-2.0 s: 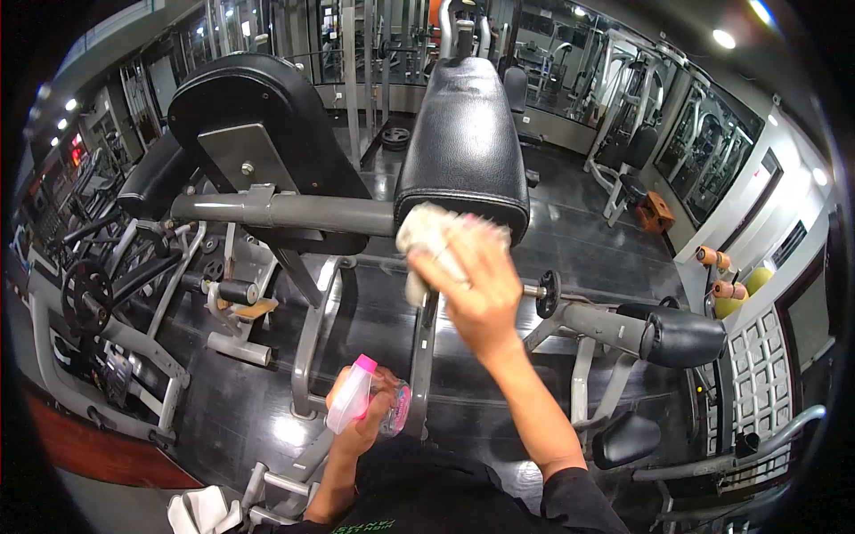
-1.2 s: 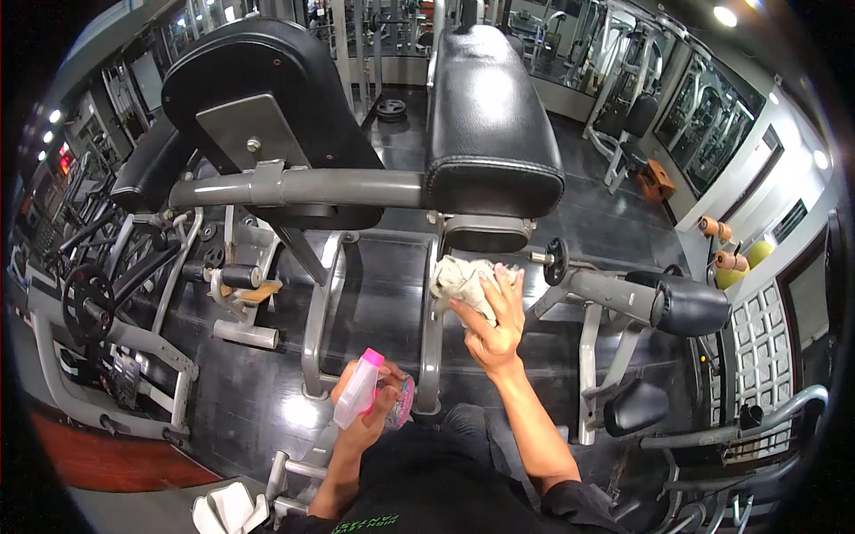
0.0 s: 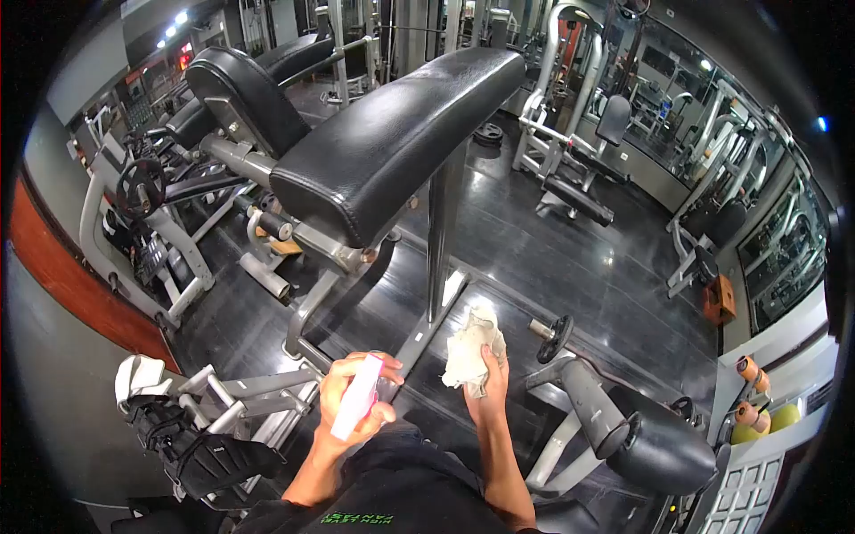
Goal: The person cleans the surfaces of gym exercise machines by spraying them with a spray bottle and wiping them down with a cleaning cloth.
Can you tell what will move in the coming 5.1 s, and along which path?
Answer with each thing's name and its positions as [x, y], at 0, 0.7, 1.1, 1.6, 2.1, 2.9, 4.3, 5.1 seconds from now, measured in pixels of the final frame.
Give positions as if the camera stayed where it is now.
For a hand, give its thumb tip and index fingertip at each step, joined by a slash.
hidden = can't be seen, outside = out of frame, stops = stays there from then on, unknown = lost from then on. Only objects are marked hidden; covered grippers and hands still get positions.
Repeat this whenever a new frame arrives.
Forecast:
pink and white spray bottle: [365, 394] [412, 318] [443, 290] [504, 290] [544, 245] [493, 335] [445, 396] [457, 394]
off-white cleaning cloth: [473, 351] [482, 276] [477, 246] [489, 242] [516, 225] [390, 205] [397, 160] [367, 271]
left hand: [398, 415]/[371, 366] [433, 317]/[406, 302] [457, 284]/[430, 279] [512, 271]/[491, 278] [557, 226]/[534, 218] [499, 319]/[469, 320] [452, 379]/[425, 377] [460, 377]/[436, 375]
right hand: [484, 347]/[482, 328] [500, 267]/[479, 259] [491, 236]/[469, 232] [499, 232]/[479, 232] [531, 214]/[508, 212] [411, 233]/[398, 228] [423, 188]/[399, 166] [389, 288]/[372, 299]

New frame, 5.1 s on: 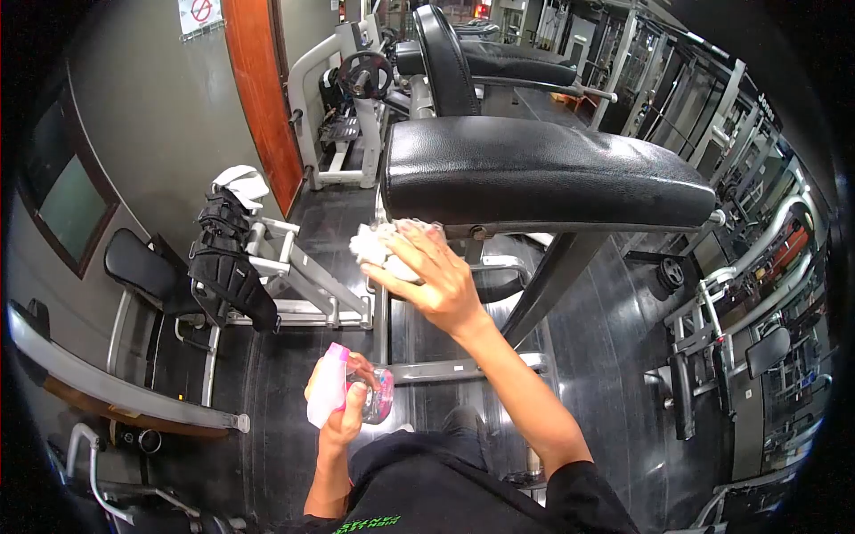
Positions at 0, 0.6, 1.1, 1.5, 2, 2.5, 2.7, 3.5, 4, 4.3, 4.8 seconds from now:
pink and white spray bottle: [350, 390] [357, 397] [370, 395] [379, 389] [432, 369] [475, 358] [494, 351] [540, 342] [540, 344] [545, 344] [520, 366]
off-white cleaning cloth: [391, 248] [402, 242] [454, 256] [476, 272] [536, 257] [532, 250] [557, 253] [611, 251] [684, 247] [593, 254] [569, 261]
left hand: [364, 384]/[358, 365] [368, 390]/[362, 372] [382, 387]/[378, 367] [391, 382]/[387, 363] [446, 362]/[438, 345] [487, 350]/[474, 336] [504, 343]/[491, 329] [549, 334]/[533, 323] [548, 336]/[534, 326] [556, 340]/[542, 326] [531, 359]/[518, 345]
right hand: [400, 277]/[371, 267] [409, 267]/[381, 253] [453, 276]/[445, 264] [476, 290]/[468, 266] [546, 269]/[547, 248] [512, 268]/[521, 236] [549, 276]/[554, 250] [615, 254]/[627, 240] [691, 239]/[698, 236] [580, 259]/[607, 245] [576, 270]/[589, 258]

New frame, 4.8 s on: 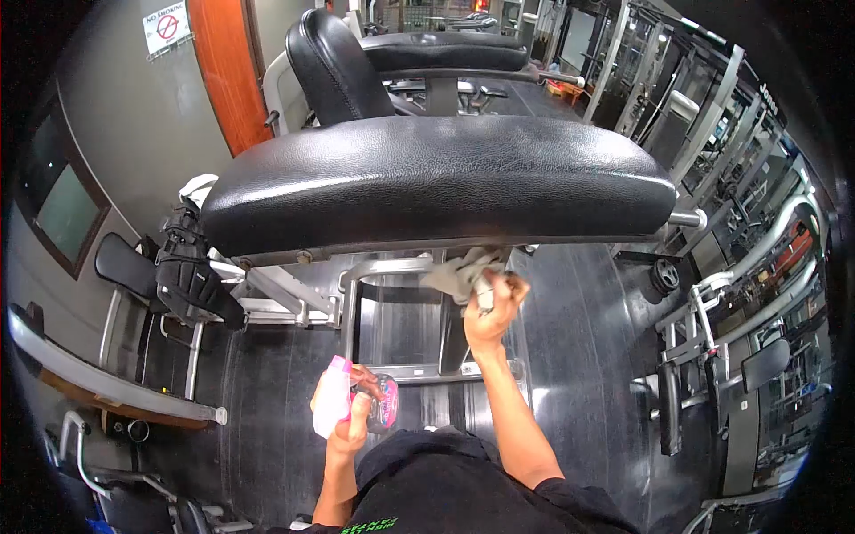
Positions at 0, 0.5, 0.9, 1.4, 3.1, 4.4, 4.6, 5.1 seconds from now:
pink and white spray bottle: [355, 399] [332, 420] [319, 423] [318, 425] [318, 441] [335, 429] stops
off-white cleaning cloth: [470, 276] [493, 266] [480, 290] [508, 286] [444, 261] [455, 290] [465, 295] [455, 336]
left hand: [368, 394]/[359, 376] [343, 415]/[338, 395] [328, 417]/[323, 398] [328, 420]/[323, 398] [328, 435]/[321, 414] [346, 422]/[339, 405] [344, 422]/[339, 405] [339, 420]/[336, 402]
right hand: [482, 287]/[494, 273] [505, 270]/[523, 253] [494, 302]/[514, 275] [519, 283]/[530, 263] [453, 256]/[437, 242] [473, 280]/[453, 270] [474, 288]/[497, 269] [467, 341]/[471, 317]

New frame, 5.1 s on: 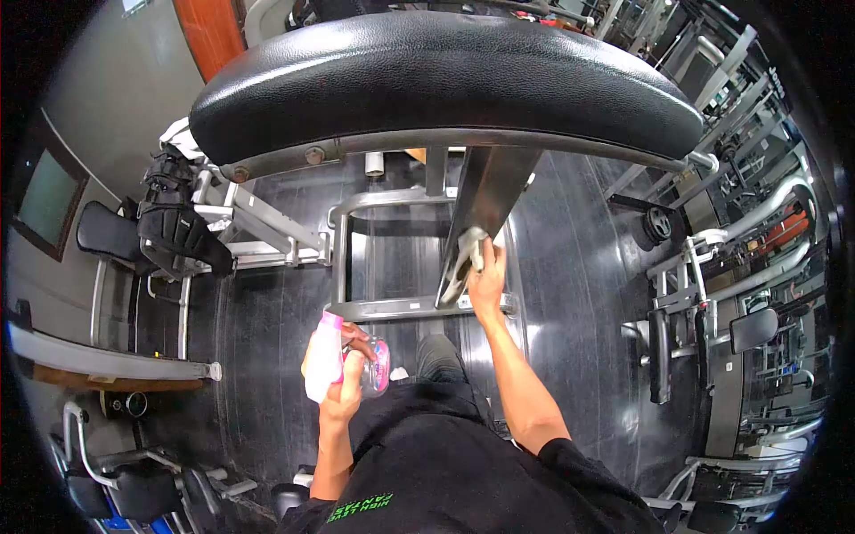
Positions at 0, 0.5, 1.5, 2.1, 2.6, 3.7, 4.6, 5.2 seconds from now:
pink and white spray bottle: [346, 360] [366, 337] [529, 311] [532, 320] [541, 321] [615, 348] [621, 339] [623, 345]
off-white cleaning cloth: [465, 260] [504, 204] [500, 204] [505, 201] [497, 196] [494, 206] [520, 187] [525, 178]
left hand: [356, 353]/[351, 332] [382, 330]/[375, 310] [536, 296]/[522, 288] [537, 305]/[528, 296] [553, 298]/[539, 297] [615, 333]/[598, 334] [622, 320]/[612, 319] [623, 327]/[614, 326]
right hand: [477, 266]/[482, 239] [503, 208]/[538, 182] [505, 210]/[516, 173] [514, 204]/[517, 173] [507, 190]/[511, 156] [499, 224]/[498, 197] [526, 199]/[525, 171] [526, 181]/[523, 152]

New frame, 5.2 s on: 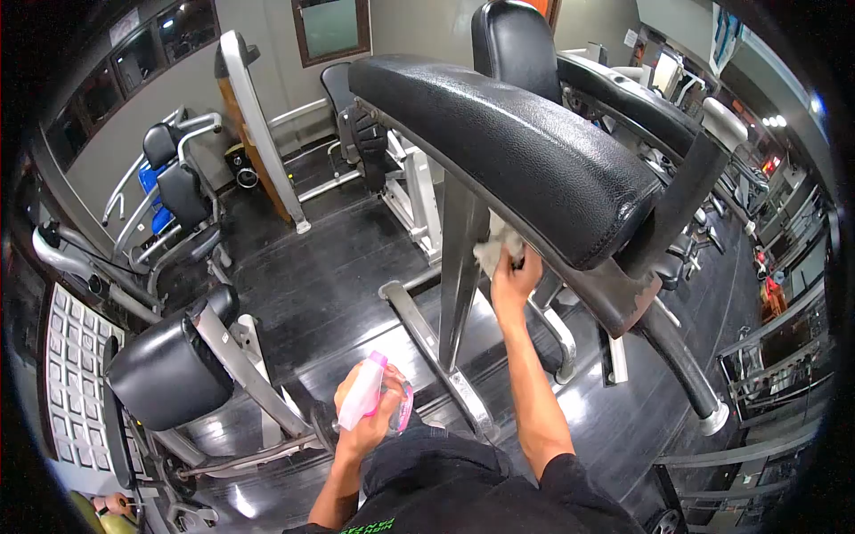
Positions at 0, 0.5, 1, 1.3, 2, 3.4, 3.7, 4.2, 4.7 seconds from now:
pink and white spray bottle: [375, 395] [386, 396] [411, 406] [397, 397] [370, 388] [405, 402] [407, 403] [383, 403] [365, 404]
off-white cleaning cloth: [500, 246] [468, 290] [533, 348] [637, 266] [491, 307] [642, 287] [636, 307] [727, 270] [655, 259]
left hand: [397, 391]/[392, 375] [410, 390]/[402, 374] [430, 398]/[425, 381] [415, 395]/[412, 378] [391, 385]/[390, 371] [424, 399]/[435, 377] [424, 403]/[429, 387] [398, 397]/[404, 386] [377, 395]/[384, 380]
right hand: [500, 251]/[516, 227] [478, 309]/[476, 281] [527, 380]/[543, 366] [627, 312]/[636, 278] [494, 336]/[484, 301] [644, 327]/[645, 278] [661, 319]/[643, 287] [762, 277]/[758, 249] [670, 304]/[660, 253]

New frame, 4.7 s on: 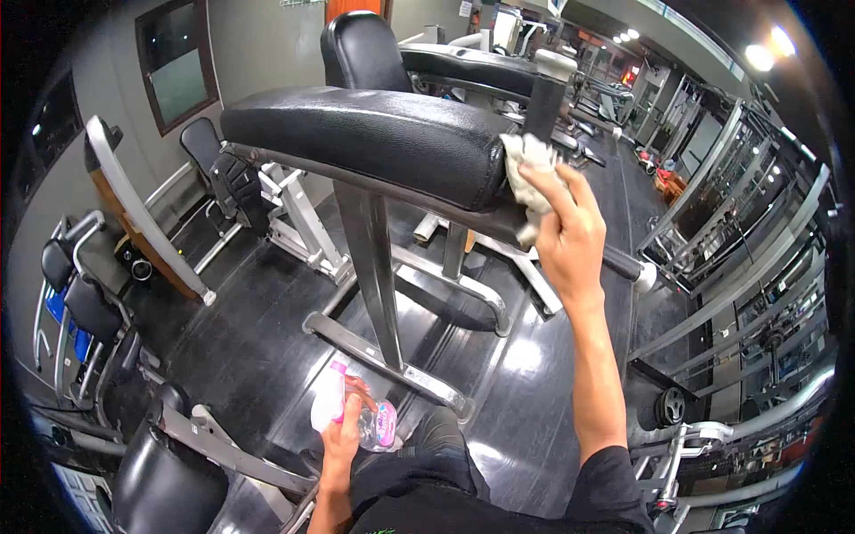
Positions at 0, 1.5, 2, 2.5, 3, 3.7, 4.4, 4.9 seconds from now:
pink and white spray bottle: [353, 409] [334, 436] [340, 423] [350, 411] [353, 405] [341, 409] [331, 404] [325, 402]
off-white cleaning cloth: [530, 180] [316, 115] [472, 186] [530, 162] [365, 145] [423, 173] [375, 95] [434, 187]
left hand: [358, 395]/[357, 381] [339, 422]/[337, 407] [348, 411]/[346, 398] [365, 401]/[362, 386] [361, 394]/[361, 383] [348, 398]/[351, 387] [343, 392]/[340, 381] [331, 389]/[330, 377]
right hand: [558, 208]/[532, 173] [301, 170]/[286, 156] [485, 247]/[455, 225] [542, 178]/[550, 138] [324, 188]/[313, 179] [410, 229]/[394, 208] [365, 129]/[338, 111] [431, 228]/[410, 198]

